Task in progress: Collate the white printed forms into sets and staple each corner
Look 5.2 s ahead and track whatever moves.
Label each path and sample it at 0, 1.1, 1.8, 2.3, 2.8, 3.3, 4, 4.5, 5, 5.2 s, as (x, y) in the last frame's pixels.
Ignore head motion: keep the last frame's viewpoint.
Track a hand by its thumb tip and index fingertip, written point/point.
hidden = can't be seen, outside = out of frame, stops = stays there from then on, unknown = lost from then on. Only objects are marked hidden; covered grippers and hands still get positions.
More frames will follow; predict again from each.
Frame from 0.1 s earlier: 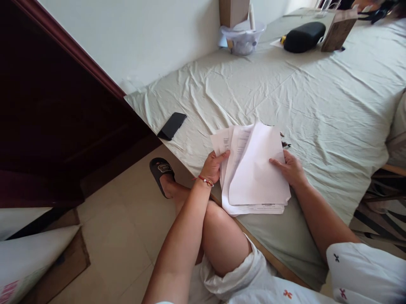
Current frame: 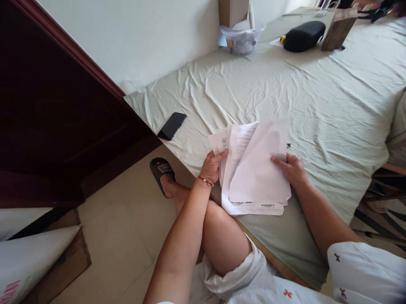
stack of white printed forms: (255, 169) (262, 167) (264, 167) stops
left hand: (230, 152)/(228, 147) (229, 150)/(228, 147) (232, 153)/(231, 147) (229, 149)/(227, 147) (229, 149)/(228, 148) (237, 159)/(233, 151) (229, 156)/(230, 147) (235, 150)/(234, 150) stops
right hand: (271, 158)/(271, 157) (283, 156)/(284, 153) (281, 156)/(282, 151) (297, 150)/(295, 149) (298, 150)/(296, 149) (283, 155)/(282, 152) (288, 153)/(290, 150) (287, 154)/(289, 153) stops

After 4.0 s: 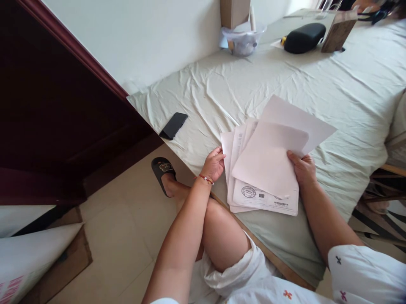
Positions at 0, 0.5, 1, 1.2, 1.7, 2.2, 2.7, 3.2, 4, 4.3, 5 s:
left hand: (230, 156)/(230, 146) (235, 150)/(234, 150) (237, 151)/(236, 150) (237, 151)/(236, 151) (235, 152)/(235, 150) (236, 152)/(235, 150) (238, 151)/(237, 152) (237, 151)/(237, 152) (235, 150)/(235, 151) (234, 149)/(235, 152) (236, 150)/(236, 148)
right hand: (287, 152)/(290, 150) (286, 153)/(288, 153) (285, 154)/(287, 154) (284, 154)/(287, 154) (289, 152)/(292, 151) (284, 154)/(286, 157) (284, 153)/(285, 157) (284, 154)/(285, 157) (286, 153)/(288, 157) (285, 154)/(288, 158) (297, 149)/(295, 157)

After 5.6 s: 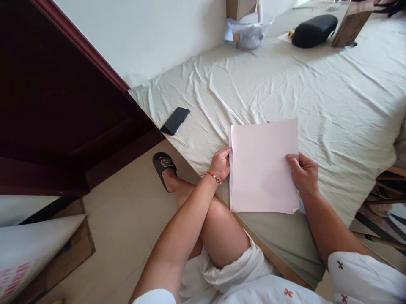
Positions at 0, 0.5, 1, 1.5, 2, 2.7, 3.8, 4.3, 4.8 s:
stack of white printed forms: (264, 167) (263, 169) (263, 169) (263, 167) (296, 196) (288, 201) (279, 203) (284, 208) (284, 211)
left hand: (235, 148)/(234, 149) (233, 145)/(235, 148) (241, 147)/(238, 148) (240, 143)/(239, 143) (268, 172)/(263, 163) (264, 189)/(264, 181) (262, 189)/(260, 180) (262, 193)/(260, 188) unknown
right hand: (288, 156)/(289, 165) (286, 157)/(288, 165) (286, 157)/(286, 165) (286, 152)/(291, 144) (323, 180)/(314, 174) (309, 171)/(300, 164) (251, 169)/(240, 165) (238, 178)/(242, 181) (248, 170)/(243, 169)

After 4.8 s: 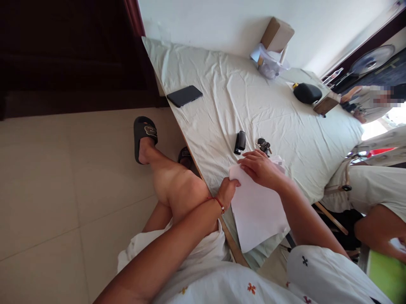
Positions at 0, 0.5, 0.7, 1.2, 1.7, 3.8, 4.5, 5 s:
stack of white printed forms: (258, 204) (255, 202) (256, 202) (256, 204) (256, 204) (252, 192) (253, 190) (252, 188)
right hand: (242, 166)/(236, 164) (262, 162)/(257, 161) (264, 161)/(258, 159) (251, 167)/(246, 166) (251, 164)/(247, 167) (245, 152)/(243, 156) (242, 151)/(246, 156) (243, 149)/(246, 153)

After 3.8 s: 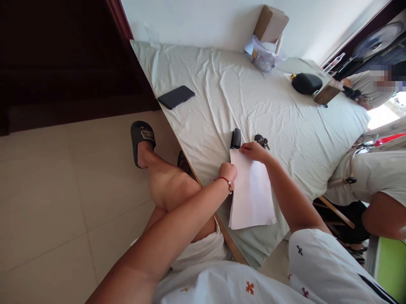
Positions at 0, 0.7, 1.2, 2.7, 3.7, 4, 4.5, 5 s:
stack of white printed forms: (251, 190) (251, 189) (250, 186) (252, 193) (258, 173) (253, 179) (260, 178) (263, 178)
right hand: (241, 150)/(240, 154) (238, 149)/(243, 154) (239, 147)/(243, 151) (292, 160)/(289, 159) (275, 179)/(275, 176) (269, 178)/(270, 174) (279, 180)/(279, 178) (287, 182)/(286, 184)

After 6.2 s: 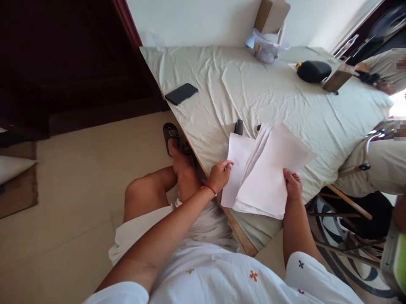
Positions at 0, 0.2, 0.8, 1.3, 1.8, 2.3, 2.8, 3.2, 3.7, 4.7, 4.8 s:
stack of white printed forms: (265, 172) (260, 172) (252, 168) (256, 167) (265, 175) (257, 171) (256, 170) (264, 170) (261, 171) (255, 170) (254, 170)
left hand: (230, 164)/(235, 165) (231, 162)/(234, 166) (230, 163)/(226, 170) (228, 162)/(224, 165) (229, 163)/(227, 162) (229, 163)/(229, 166) (231, 162)/(227, 166) (230, 162)/(222, 158) (228, 163)/(232, 162) (227, 165)/(220, 152) (227, 164)/(222, 154)
right hand: (284, 169)/(282, 168) (279, 168)/(278, 167) (269, 165)/(268, 167) (274, 165)/(278, 175) (285, 163)/(284, 168) (273, 165)/(273, 169) (273, 164)/(274, 171) (288, 162)/(287, 163) (291, 161)/(289, 164) (272, 164)/(271, 165) (272, 164)/(271, 164)

